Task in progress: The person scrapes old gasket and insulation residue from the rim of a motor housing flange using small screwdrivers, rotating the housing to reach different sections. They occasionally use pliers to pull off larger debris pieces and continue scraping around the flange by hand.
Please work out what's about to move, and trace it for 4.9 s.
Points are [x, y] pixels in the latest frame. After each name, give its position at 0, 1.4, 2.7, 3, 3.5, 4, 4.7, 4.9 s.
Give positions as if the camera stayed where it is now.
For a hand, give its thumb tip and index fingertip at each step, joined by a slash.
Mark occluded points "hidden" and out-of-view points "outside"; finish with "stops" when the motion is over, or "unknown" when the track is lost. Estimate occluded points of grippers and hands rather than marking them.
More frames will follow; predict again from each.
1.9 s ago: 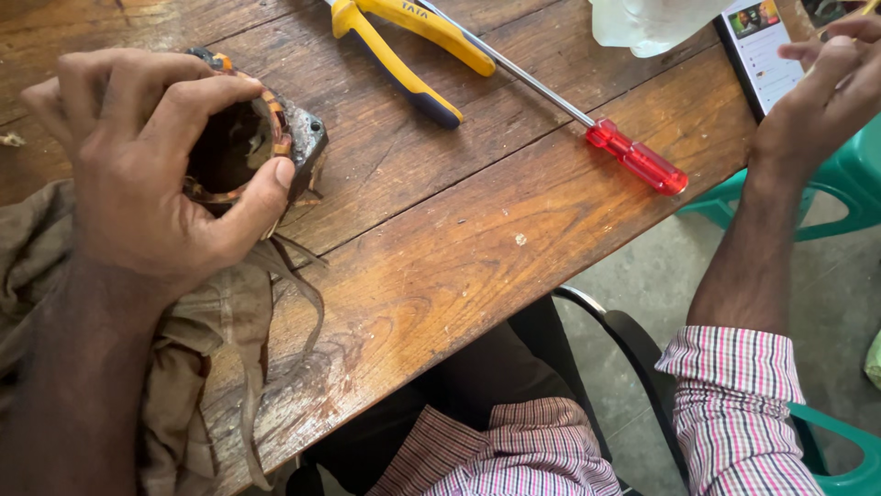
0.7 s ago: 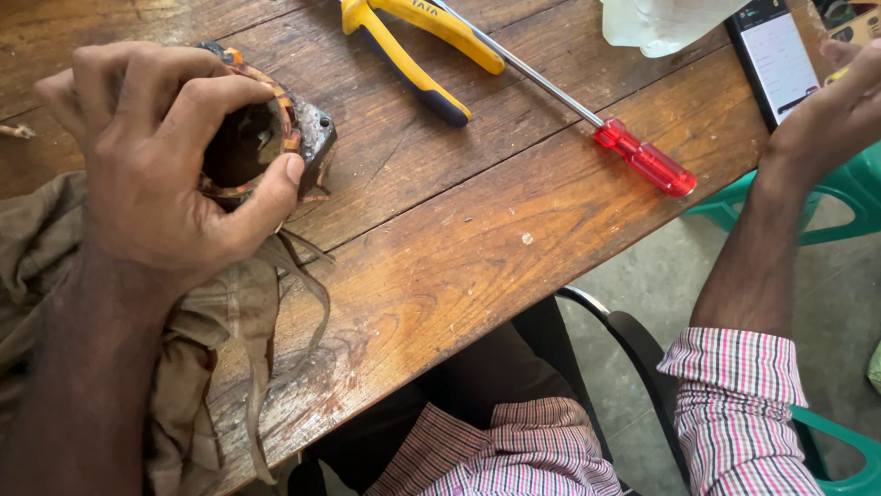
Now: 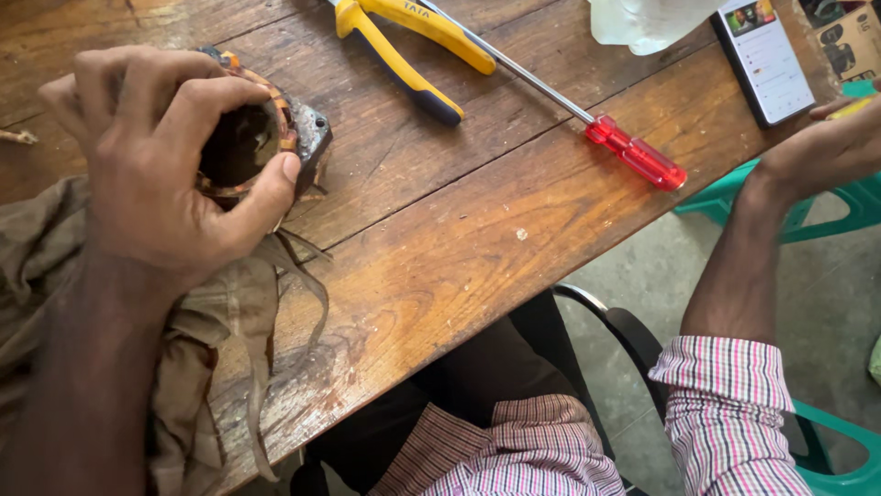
metal motor housing with copper winding: [259, 138] [309, 113] [331, 66] [320, 49] [329, 69] [277, 73] [328, 64] [330, 62]
yellow tester screwdriver: [851, 107] outside [435, 31] [421, 17] outside [370, 26] [421, 15] [423, 11]
left hand: [270, 172]/[243, 111] [251, 97]/[229, 39] outside outside [269, 15]/outside [196, 13]/outside [253, 8]/outside [259, 5]/outside
right hand: outside/[848, 91] outside [402, 23]/[427, 7] outside/[431, 5] outside outside/[390, 25] outside/[453, 15] outside/[459, 16]

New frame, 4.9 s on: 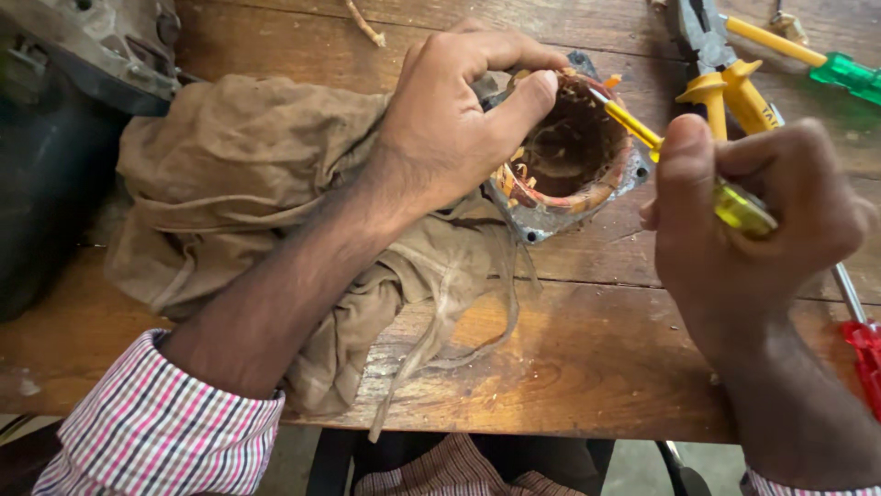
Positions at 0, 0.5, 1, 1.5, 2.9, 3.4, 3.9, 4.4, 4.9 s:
metal motor housing with copper winding: [569, 149] [565, 149] [566, 143] [568, 147] [572, 146] [554, 148] [542, 151] [568, 168] [571, 140]
yellow tester screwdriver: [681, 165] [700, 137] [705, 107] [751, 156] [715, 162] [658, 162] [638, 124] [777, 116] [709, 157]
left hand: [550, 80]/[561, 61] [544, 75]/[561, 65] [539, 70]/[558, 58] [559, 77]/[569, 60] [566, 75]/[575, 59] [541, 76]/[563, 58] [546, 79]/[565, 65] [572, 97]/[579, 83] [558, 71]/[551, 52]
right hand: [691, 130]/[710, 187] [710, 99]/[732, 159] [707, 67]/[724, 116] [745, 107]/[755, 145] [717, 125]/[741, 172] [670, 132]/[685, 155] [645, 87]/[644, 122] [779, 84]/[798, 110] [693, 153]/[723, 139]

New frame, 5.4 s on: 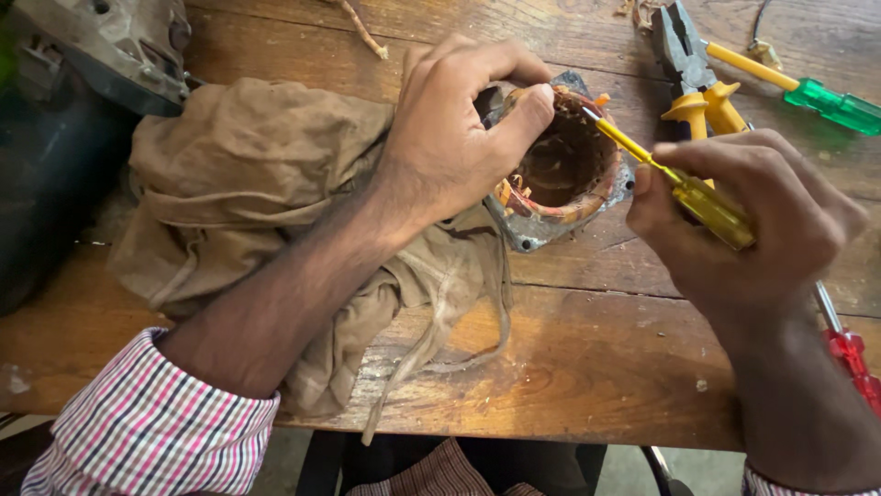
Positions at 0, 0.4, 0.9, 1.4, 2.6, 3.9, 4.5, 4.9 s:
yellow tester screwdriver: [672, 179] [671, 167] [663, 157] [696, 143] [666, 132] [725, 116] [692, 106] [723, 136]
left hand: [550, 96]/[548, 82] [550, 106]/[556, 79] [551, 98]/[560, 77] [554, 97]/[562, 78] [572, 102]/[591, 81] [549, 126]/[559, 123] [547, 119]/[569, 100] [554, 120]/[563, 82]
right hand: [651, 176]/[678, 149] [637, 147]/[641, 117] [643, 150]/[635, 140] [672, 113]/[653, 111] [655, 109]/[643, 135] [713, 97]/[701, 118] [711, 72]/[672, 110] [735, 102]/[710, 147]

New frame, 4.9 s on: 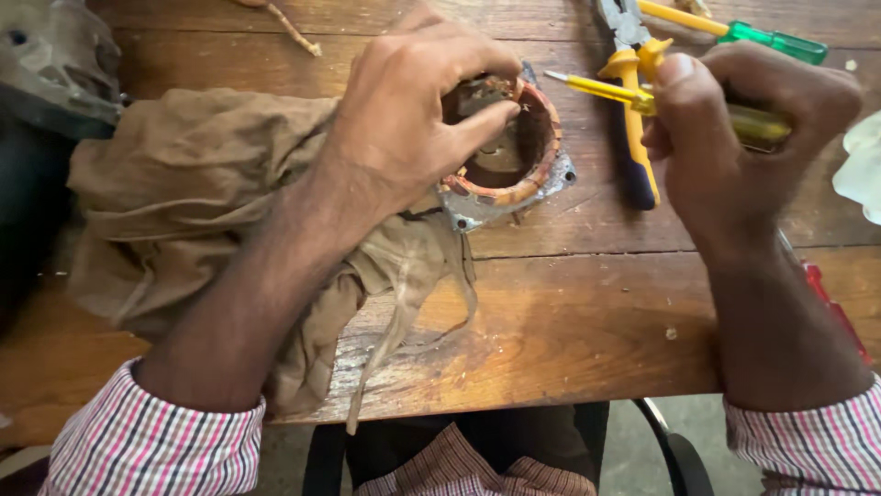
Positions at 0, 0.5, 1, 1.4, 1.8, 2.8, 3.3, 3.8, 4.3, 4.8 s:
metal motor housing with copper winding: [507, 152] [508, 153] [512, 149] [500, 148] [496, 139] [494, 133] stops
yellow tester screwdriver: [668, 105] [619, 132] [657, 135] [753, 181] [873, 234] outside outside outside outside outside
left hand: [504, 110]/[508, 71] [514, 86]/[519, 64] [508, 92]/[529, 60] [516, 97]/[520, 64] [506, 81]/[510, 57] [504, 72]/[507, 51] [502, 73]/[505, 52] [500, 72]/[503, 51] [499, 69]/[507, 45] [506, 65]/[506, 43]
right hand: [673, 70]/[658, 117] [607, 95]/[619, 121] [677, 90]/[674, 120] [734, 211]/[806, 169] outside outside outside outside outside outside

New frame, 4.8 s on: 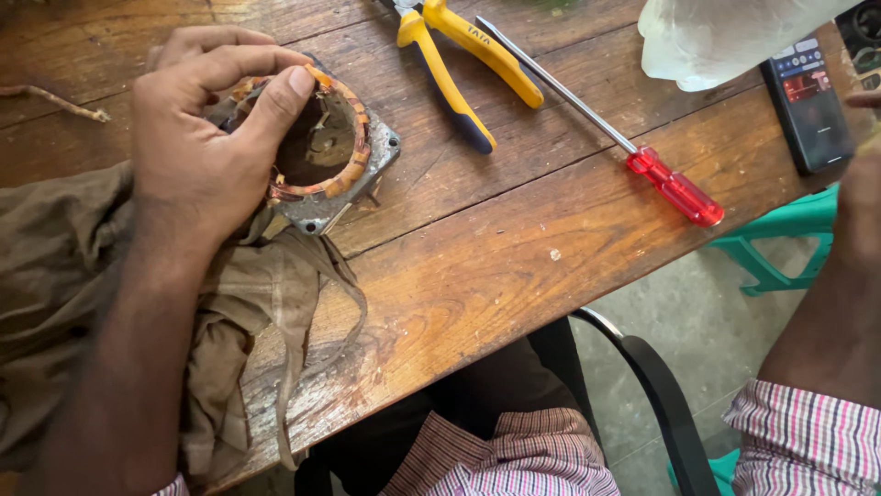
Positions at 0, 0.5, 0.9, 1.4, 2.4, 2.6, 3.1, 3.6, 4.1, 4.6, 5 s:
metal motor housing with copper winding: [324, 145] [338, 133] [342, 124] [331, 136] [336, 143] [334, 142] [338, 143] [337, 141] [358, 118] [349, 124] [346, 131]
yellow tester screwdriver: [808, 137] [767, 142] [382, 18] [402, 62] [382, 107] [392, 117] [434, 90] [377, 37] outside outside outside
left hand: [301, 80]/[294, 59] [317, 33]/[309, 47] [298, 23]/[306, 46] [289, 56]/[291, 33] [306, 114]/[324, 69] [305, 104]/[325, 67] [308, 96]/[328, 71] [312, 98]/[331, 71] [338, 80]/[332, 51] [326, 83]/[318, 60] [301, 43]/[313, 53]
right hand: [880, 102]/[834, 122] [753, 102]/[735, 104] [367, 21]/outside [378, 65]/[388, 36] [382, 118]/[365, 95] [379, 123]/[365, 100] [428, 84]/[427, 65] [355, 107]/[345, 57] [348, 28]/[349, 5] outside outside

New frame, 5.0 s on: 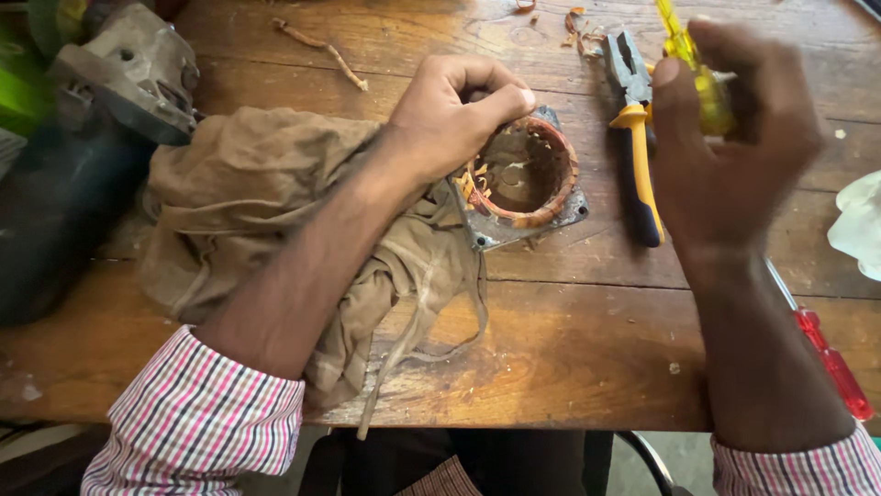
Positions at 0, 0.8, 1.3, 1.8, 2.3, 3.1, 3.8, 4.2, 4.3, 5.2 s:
metal motor housing with copper winding: [522, 176] [520, 176] [517, 176] [517, 190] [517, 190] [517, 190] [517, 190] [517, 190] [517, 190] [525, 203]
yellow tester screwdriver: [692, 69] [651, 136] [635, 125] [729, 76] hidden hidden hidden [630, 151] [626, 157] [589, 178]
left hand: [528, 97]/[528, 107] [505, 96]/[508, 77] [512, 118]/[519, 110] [496, 94]/[493, 100] [487, 98]/[481, 102] [489, 111]/[484, 113] [492, 116]/[483, 122] [479, 129]/[484, 129] [476, 132]/[483, 128] [496, 140]/[490, 150]
right hand: [691, 83]/[711, 53] [645, 115]/[656, 113] [628, 108]/[632, 115] [709, 85]/[704, 64] [823, 258]/[813, 241] [804, 289]/[793, 275] [764, 229]/[751, 212] [600, 142]/[612, 117] [595, 149]/[613, 126] [575, 176]/[616, 161]

